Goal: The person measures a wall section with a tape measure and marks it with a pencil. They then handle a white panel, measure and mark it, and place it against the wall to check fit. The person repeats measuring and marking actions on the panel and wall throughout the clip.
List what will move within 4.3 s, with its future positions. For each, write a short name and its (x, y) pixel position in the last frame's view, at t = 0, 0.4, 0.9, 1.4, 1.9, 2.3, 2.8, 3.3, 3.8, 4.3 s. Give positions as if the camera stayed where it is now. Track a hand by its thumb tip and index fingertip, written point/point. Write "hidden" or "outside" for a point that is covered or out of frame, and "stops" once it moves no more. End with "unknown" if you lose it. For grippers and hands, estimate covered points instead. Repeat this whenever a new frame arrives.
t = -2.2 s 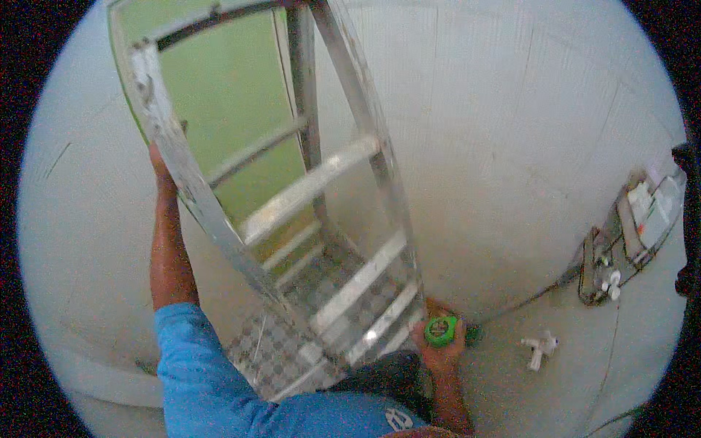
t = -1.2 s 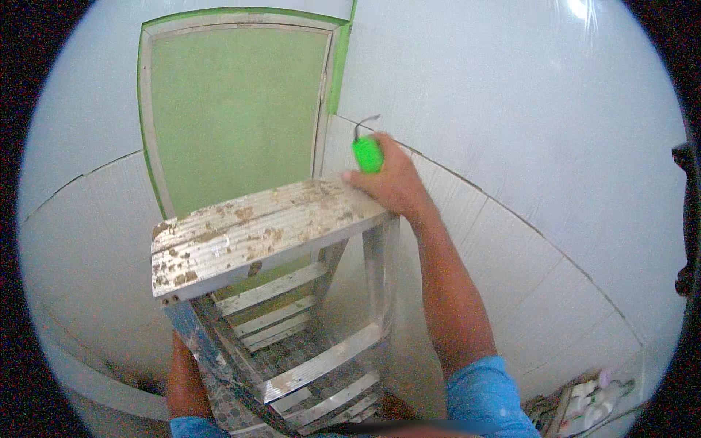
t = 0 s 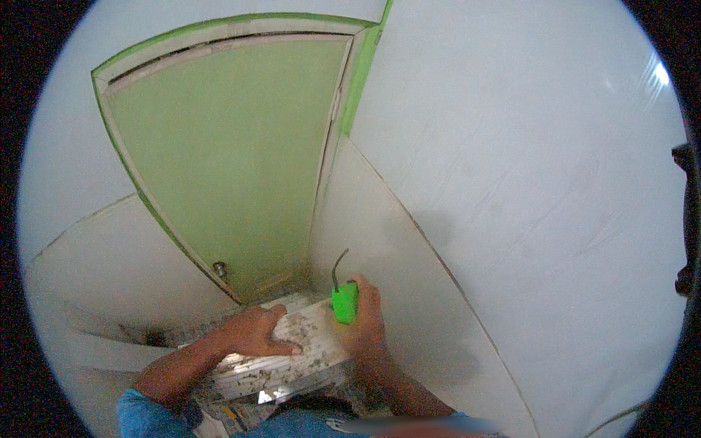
green tape measure: (345, 302) (355, 308) (384, 312) (365, 337) (432, 268) (505, 197) (533, 236) (601, 191) (590, 103) (579, 115)
left hand: (296, 355)/(281, 322) (308, 356)/(289, 324) (323, 363)/(300, 330) (308, 383)/(285, 360) (392, 266)/(410, 270) (514, 189)/(497, 175) (410, 128)/(402, 129) (394, 34)/(399, 43) outside/(384, 3) (397, 11)/(410, 22)
right hand: (327, 313)/(355, 278) (337, 310)/(364, 280) (360, 318)/(390, 281) (346, 345)/(372, 317) (437, 262)/(429, 250) (525, 190)/(571, 143) (509, 266)/(510, 238) (580, 174)/(580, 180) (554, 65)/(563, 87) (547, 83)/(556, 104)

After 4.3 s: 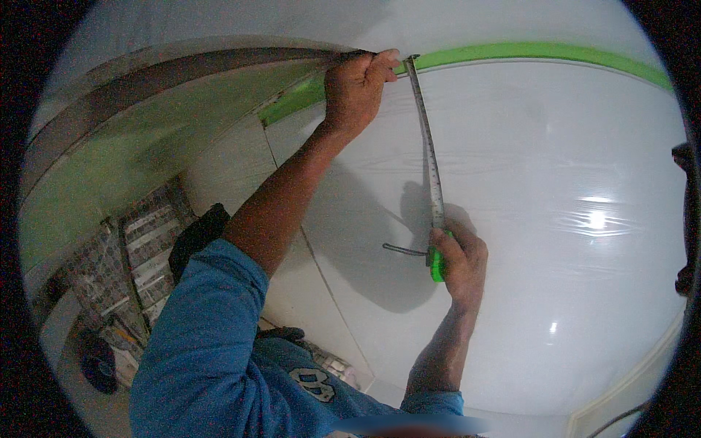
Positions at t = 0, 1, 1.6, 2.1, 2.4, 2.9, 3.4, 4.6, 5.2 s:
green tape measure: (438, 257) (454, 264) (453, 261) (526, 277) (597, 217) (589, 138) (641, 183) (679, 154) (682, 153)
left hand: (391, 57)/(395, 66) (404, 58)/(411, 60) (392, 41)/(403, 39) (448, 140)/(461, 109) (554, 77)/(564, 58) (559, 44)/(562, 57) (612, 95)/(606, 93) (410, 230)/(421, 224) (393, 238)/(400, 233)
right hand: (436, 231)/(437, 228) (457, 230)/(449, 232) (454, 225)/(456, 217) (530, 259)/(520, 244) (600, 191)/(588, 192) (582, 120)/(579, 120) (647, 160)/(644, 162) unknown

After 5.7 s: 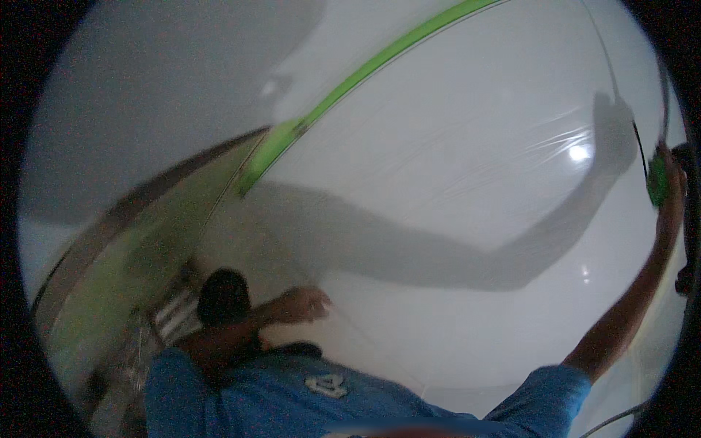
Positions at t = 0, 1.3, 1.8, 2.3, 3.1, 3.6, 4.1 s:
green tape measure: (657, 181) outside outside outside outside outside outside
left hand: (325, 315)/(327, 305) (234, 418)/(229, 413) (224, 433)/(215, 429) outside outside outside outside
right hand: (665, 157)/(662, 145) outside outside outside outside outside/(271, 432) outside

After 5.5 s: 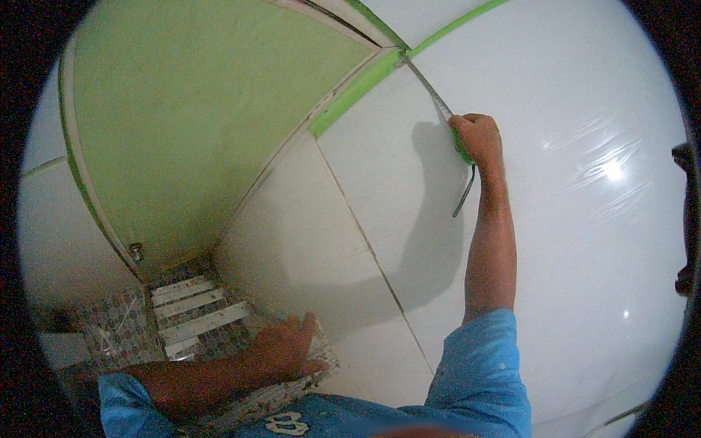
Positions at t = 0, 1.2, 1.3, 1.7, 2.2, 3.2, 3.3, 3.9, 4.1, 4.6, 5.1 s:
green tape measure: (463, 143) (480, 146) (480, 146) (484, 148) (488, 148) (487, 139) (487, 139) (493, 136) (497, 134) (502, 132) (502, 139)
left hand: (323, 367)/(306, 317) (339, 369)/(323, 322) (341, 370)/(324, 322) (345, 372)/(327, 324) (350, 370)/(332, 324) (338, 370)/(322, 320) (338, 369)/(322, 319) (341, 365)/(325, 315) (341, 365)/(326, 315) (344, 365)/(330, 316) (346, 364)/(333, 316)
right hand: (454, 123)/(458, 126) (472, 119)/(475, 132) (472, 121)/(475, 133) (476, 122)/(478, 135) (480, 124)/(483, 136) (478, 115)/(482, 127) (478, 115)/(482, 127) (486, 113)/(483, 120) (487, 112)/(483, 115) (494, 109)/(489, 113) (494, 114)/(485, 119)

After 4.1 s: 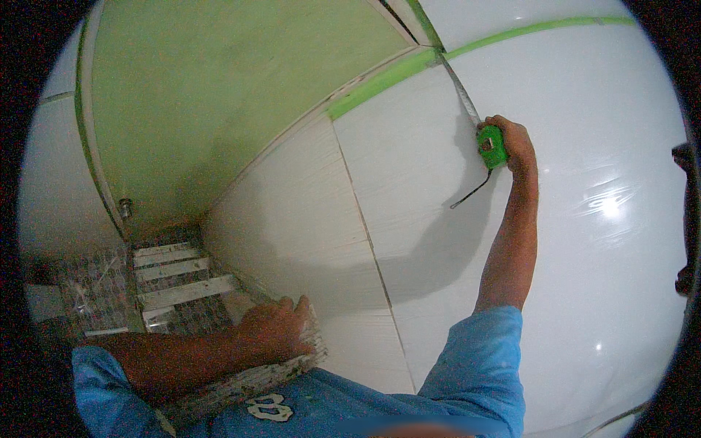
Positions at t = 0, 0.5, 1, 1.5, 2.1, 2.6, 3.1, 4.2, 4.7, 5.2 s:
green tape measure: (492, 146) (497, 145) (497, 151) (385, 328) (362, 247) (361, 186) (365, 190) stops
left hand: (309, 352)/(298, 300) (312, 352)/(302, 302) (315, 351)/(304, 302) (313, 352)/(298, 309) (250, 398)/(223, 349) (212, 428)/(188, 398) (211, 431)/(191, 416) (203, 427)/(186, 410) (202, 423)/(186, 407) (201, 421)/(186, 406)
right hand: (487, 123)/(481, 125) (494, 121)/(488, 125) (494, 126)/(483, 130) (394, 312)/(365, 300) (349, 245)/(363, 231) (346, 186)/(362, 180) (350, 189)/(367, 183) stops

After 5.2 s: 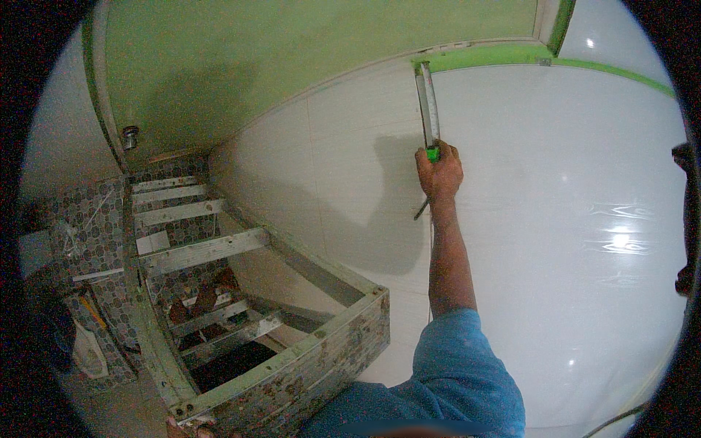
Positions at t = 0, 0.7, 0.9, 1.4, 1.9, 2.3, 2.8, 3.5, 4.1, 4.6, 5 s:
green tape measure: (433, 154) (435, 153) (436, 153) (435, 152) (434, 152) (431, 153) (429, 152) (428, 152) (432, 158) (525, 160) (532, 146)
left hand: outside/(230, 430) outside/(235, 432) outside/(234, 431) (242, 437)/(231, 432) (239, 434)/(230, 430) (237, 431)/(228, 429) (237, 428)/(227, 426) (241, 434)/(226, 426) (237, 424)/(222, 411) (229, 402)/(214, 381) (224, 397)/(217, 387)
right hand: (420, 150)/(439, 142) (423, 149)/(440, 142) (424, 150)/(441, 143) (423, 149)/(440, 142) (422, 150)/(440, 143) (420, 150)/(439, 143) (419, 149)/(437, 140) (418, 150)/(439, 141) (423, 156)/(444, 144) (514, 160)/(532, 151) (522, 148)/(537, 144)

